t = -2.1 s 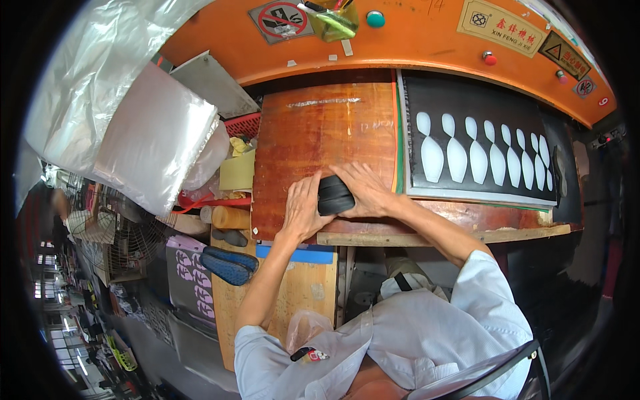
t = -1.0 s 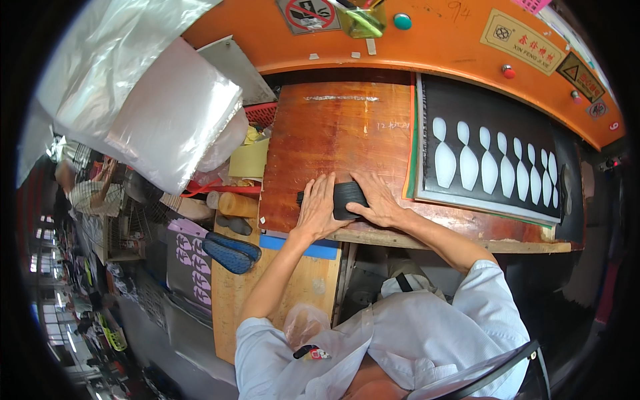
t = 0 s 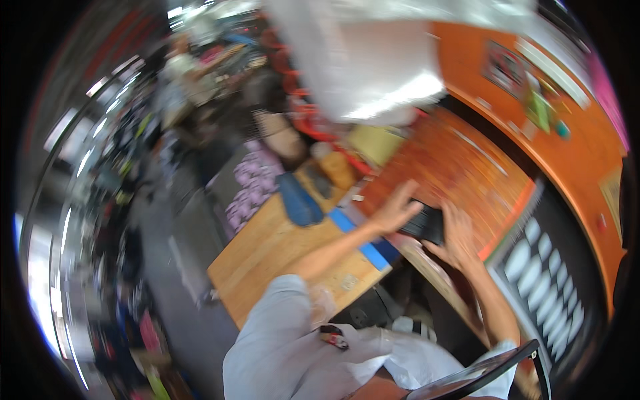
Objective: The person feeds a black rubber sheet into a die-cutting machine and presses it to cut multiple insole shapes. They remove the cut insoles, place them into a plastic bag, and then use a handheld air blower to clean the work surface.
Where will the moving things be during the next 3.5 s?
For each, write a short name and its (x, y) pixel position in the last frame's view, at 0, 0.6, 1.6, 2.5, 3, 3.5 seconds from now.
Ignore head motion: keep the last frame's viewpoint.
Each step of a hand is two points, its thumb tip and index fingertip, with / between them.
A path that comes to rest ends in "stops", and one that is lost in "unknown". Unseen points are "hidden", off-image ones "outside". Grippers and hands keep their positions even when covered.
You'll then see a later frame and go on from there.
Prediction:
stack of black insoles: (424, 222) (422, 213) (322, 296) (310, 299) (315, 301) (321, 312)
left hand: (420, 208)/(414, 183) (411, 211)/(394, 190) (299, 289)/(329, 264) (286, 302)/(307, 273) (293, 304)/(312, 275) (298, 315)/(315, 286)
right hand: (430, 243)/(446, 204) (430, 228)/(439, 194) (383, 243)/(385, 235) (361, 141)/(364, 137) (363, 141)/(368, 141) (361, 133)/(363, 127)

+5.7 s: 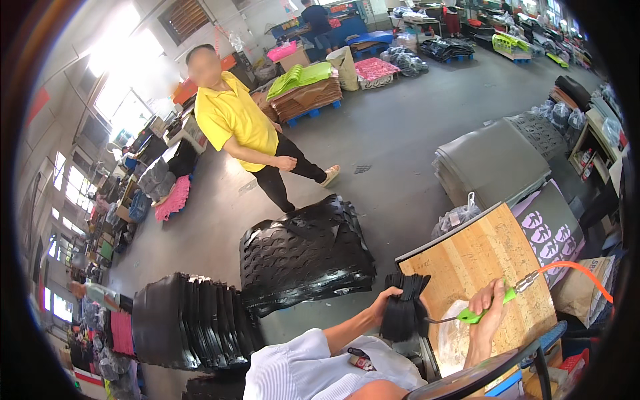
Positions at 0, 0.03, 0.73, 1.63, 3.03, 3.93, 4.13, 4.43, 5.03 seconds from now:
stack of black insoles: (404, 308) (403, 310) (411, 315) (392, 304) (406, 313) (410, 316) (407, 315) (411, 317) (416, 333)
green air blow gun with orange hose: (486, 305) (487, 306) (503, 324) (580, 144) (510, 340) (492, 333) (495, 336) (492, 338) (510, 344)
left hand: (400, 291)/(418, 299) (401, 294)/(419, 302) (415, 303)/(428, 306) (392, 285)/(414, 286) (411, 290)/(425, 296) (415, 296)/(423, 304) (414, 299)/(425, 307) (418, 302)/(426, 307) (424, 311)/(436, 325)
right hand: (505, 277)/(494, 285) (504, 279)/(493, 287) (518, 298)/(507, 303) (562, 103)/(553, 117) (513, 311)/(502, 317) (497, 303)/(486, 308) (503, 309)/(493, 312) (500, 310)/(490, 314) (519, 317)/(509, 321)

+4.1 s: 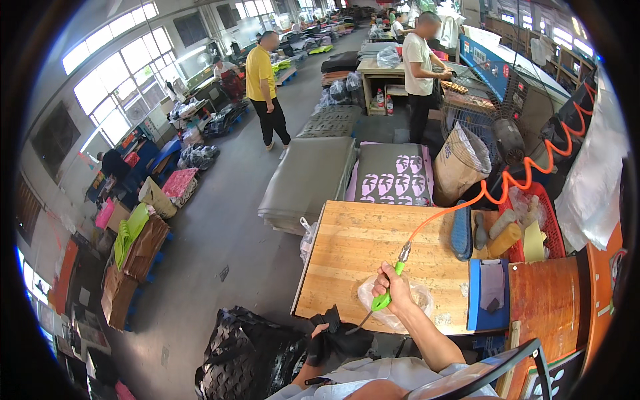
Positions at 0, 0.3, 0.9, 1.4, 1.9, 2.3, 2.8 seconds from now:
stack of black insoles: (337, 336) (342, 334) (355, 339) (356, 336) (388, 335) (400, 335) (493, 297)
green air blow gun with orange hose: (389, 285) (390, 287) (408, 275) (493, 265) (540, 257) (541, 253) (543, 246)
left hand: (327, 323)/(342, 319) (333, 322)/(345, 318) (340, 323)/(361, 321) (343, 316)/(361, 316) (378, 315)/(394, 311) (392, 316)/(403, 310) (493, 295)/(500, 293)
right hand: (383, 263)/(379, 273) (383, 265)/(381, 275) (401, 253)/(398, 263) (476, 264)/(484, 261) (529, 255)/(536, 243) (522, 259)/(525, 254) (486, 328)/(507, 299)

